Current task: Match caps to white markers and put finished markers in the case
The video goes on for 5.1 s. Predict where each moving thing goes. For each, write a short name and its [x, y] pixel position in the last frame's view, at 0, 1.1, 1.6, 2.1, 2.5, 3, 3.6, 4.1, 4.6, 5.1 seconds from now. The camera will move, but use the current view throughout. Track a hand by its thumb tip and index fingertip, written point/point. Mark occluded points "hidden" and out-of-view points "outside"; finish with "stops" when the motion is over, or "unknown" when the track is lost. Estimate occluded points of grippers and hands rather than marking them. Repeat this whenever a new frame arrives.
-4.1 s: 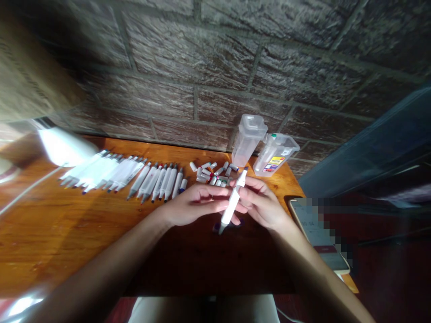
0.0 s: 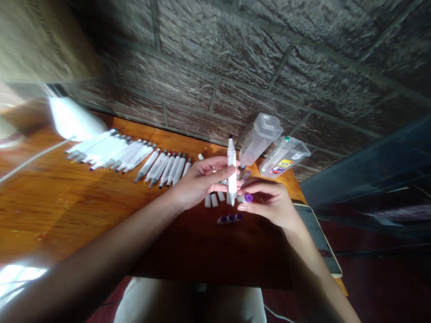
white dual-tip marker: [232, 170] [246, 185] [244, 184] [245, 183] [244, 182] [236, 183] [235, 185] [225, 173] [223, 161] [218, 157]
white cap with purple top: [246, 198] [266, 179] [279, 167] [269, 170] [263, 172] [251, 180] [246, 183] [233, 150] [219, 141] [205, 141]
white cap with purple top: [238, 217] [238, 217] [238, 217] [238, 217] [238, 217] [238, 217] [238, 217] [238, 217] [238, 219] [253, 179]
left hand: [237, 170]/[242, 166] [247, 196]/[251, 189] [247, 200]/[245, 189] [247, 199]/[240, 187] [245, 195]/[245, 189] [239, 190]/[240, 180] [238, 193]/[241, 185] [236, 166]/[234, 172] [228, 165]/[229, 161] [223, 158]/[223, 156]
right hand: [240, 209]/[242, 196] [259, 188]/[259, 178] [278, 170]/[272, 165] [266, 175]/[265, 172] [258, 177]/[256, 171] [255, 177]/[254, 175] [249, 178]/[248, 177] [258, 175]/[254, 179] [240, 231]/[231, 220] [252, 186]/[250, 175]

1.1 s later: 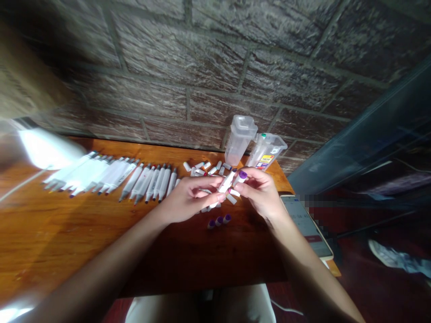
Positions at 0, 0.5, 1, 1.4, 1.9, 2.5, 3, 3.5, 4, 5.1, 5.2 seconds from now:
white dual-tip marker: [224, 187] [224, 186] [225, 185] [223, 184] [217, 186] [218, 188] [205, 178] [201, 167] [197, 164] stops
white cap with purple top: [240, 178] [251, 165] [243, 168] [239, 172] [230, 180] [228, 184] [209, 155] [194, 148] [180, 151] [176, 151] [176, 152]
white cap with purple top: [226, 219] [226, 219] [226, 219] [226, 219] [226, 219] [226, 219] [226, 219] [226, 220] [233, 179] [226, 177] [225, 177]
left hand: [226, 197]/[231, 189] [228, 201]/[227, 190] [228, 200]/[222, 189] [226, 196]/[227, 190] [221, 192]/[222, 182] [221, 195]/[224, 186] [213, 170]/[215, 175] [206, 170]/[208, 166] [201, 164]/[201, 162] [205, 167]/[204, 160] [206, 168]/[204, 161]
right hand: [234, 188]/[235, 178] [250, 168]/[246, 164] [240, 174]/[242, 171] [234, 177]/[234, 171] [232, 177]/[233, 175] [228, 179]/[228, 178] [234, 175]/[234, 179] [228, 232]/[219, 223] [232, 186]/[230, 176] [229, 180]/[226, 172] [229, 181]/[225, 173]

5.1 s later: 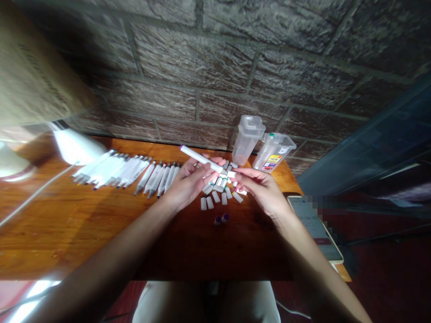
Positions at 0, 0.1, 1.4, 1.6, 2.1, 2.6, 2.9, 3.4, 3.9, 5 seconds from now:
white dual-tip marker: [205, 161] [205, 161] [205, 163] [205, 163] [206, 163] [204, 163] [206, 164] [205, 164] [210, 168] [219, 176]
white cap with purple top: [186, 150] [186, 150] [182, 152] [182, 152] [182, 151] [181, 150] [184, 150] [187, 149] [194, 154] [205, 157]
white cap with purple top: [233, 175] [232, 175] [231, 177] [231, 177] [230, 177] [229, 176] [227, 179] [222, 178] [223, 181] [233, 196]
left hand: [213, 165]/[211, 159] [213, 166]/[212, 159] [214, 165]/[212, 160] [213, 164]/[212, 160] [213, 163]/[212, 162] [213, 167]/[213, 162] [212, 166]/[213, 164] [206, 158]/[211, 156] [202, 153]/[212, 159] [222, 178]/[225, 168]
right hand: [236, 178]/[233, 171] [235, 179]/[232, 171] [229, 186]/[228, 174] [229, 184]/[227, 173] [229, 184]/[227, 173] [229, 182]/[227, 173] [226, 184]/[223, 177] [223, 184]/[220, 184] [224, 181]/[225, 198] [226, 181]/[220, 193]

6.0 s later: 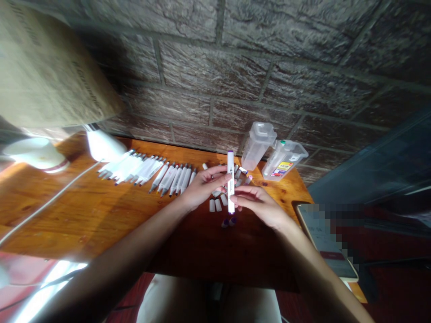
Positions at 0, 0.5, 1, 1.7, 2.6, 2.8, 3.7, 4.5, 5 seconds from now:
white dual-tip marker: [231, 182] [231, 187] [244, 183] [250, 179] [253, 190] [253, 190] [219, 176] [219, 179] [230, 172]
white cap with purple top: [230, 157] [243, 165] [265, 170] [266, 159] [267, 163] [267, 162] [201, 156] [209, 156] [225, 147]
white cap with purple top: [231, 207] [220, 209] [225, 197] [236, 200] [240, 218] [240, 218] [236, 196] [229, 202] [234, 197]
left hand: [233, 177]/[234, 169] [235, 187]/[236, 180] [237, 184]/[237, 186] [244, 196]/[247, 194] [244, 217]/[249, 204] [245, 218]/[248, 206] [208, 154]/[207, 164] [215, 163]/[222, 164] [239, 193]/[241, 187]
right hand: [231, 200]/[224, 193] [232, 197]/[225, 196] [240, 185]/[239, 190] [257, 169]/[262, 154] [271, 166]/[267, 152] [269, 167]/[265, 153] [236, 197]/[237, 189] [228, 211]/[228, 199] [232, 208]/[231, 197]

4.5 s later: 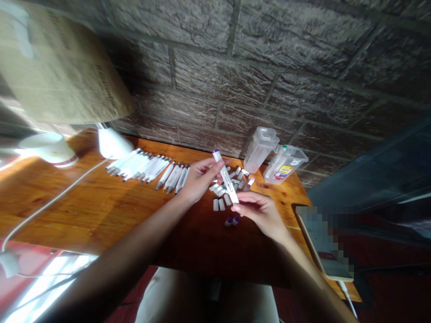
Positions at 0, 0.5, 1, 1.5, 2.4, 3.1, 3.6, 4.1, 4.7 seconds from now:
white dual-tip marker: [226, 179] [236, 172] [238, 171] [239, 171] [249, 196] [347, 129] [289, 156] [284, 158] [279, 161]
white cap with purple top: [218, 156] [232, 149] [235, 146] [238, 147] [266, 175] [386, 114] [299, 144] [293, 147] [287, 151]
white cap with purple top: [235, 200] [240, 196] [242, 195] [241, 195] [236, 213] [310, 145] hidden hidden hidden
left hand: [223, 163]/[229, 165] [245, 191]/[247, 187] [238, 182]/[247, 185] [239, 183]/[246, 183] [251, 201]/[252, 201] [240, 182]/[241, 190] [236, 177]/[235, 187] stops
right hand: [233, 209]/[234, 197] [237, 206]/[237, 196] [239, 207]/[237, 196] [238, 207]/[236, 197] [261, 187]/[265, 170] [353, 129]/[397, 112] [298, 145]/[306, 137] unknown

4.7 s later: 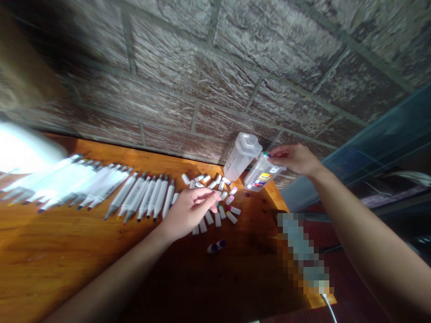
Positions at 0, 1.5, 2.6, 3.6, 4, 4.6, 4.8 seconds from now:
left hand: [221, 196]/[219, 207] [220, 196]/[218, 211] [220, 197]/[217, 211] [208, 190]/[186, 200] [203, 192]/[185, 200] [211, 200]/[195, 210] [211, 199]/[195, 210]
right hand: [268, 160]/[268, 157] [269, 159]/[266, 156] [271, 160]/[269, 154] [249, 183]/[249, 206] [239, 188]/[239, 195] [256, 181]/[249, 182] [280, 159]/[275, 155]

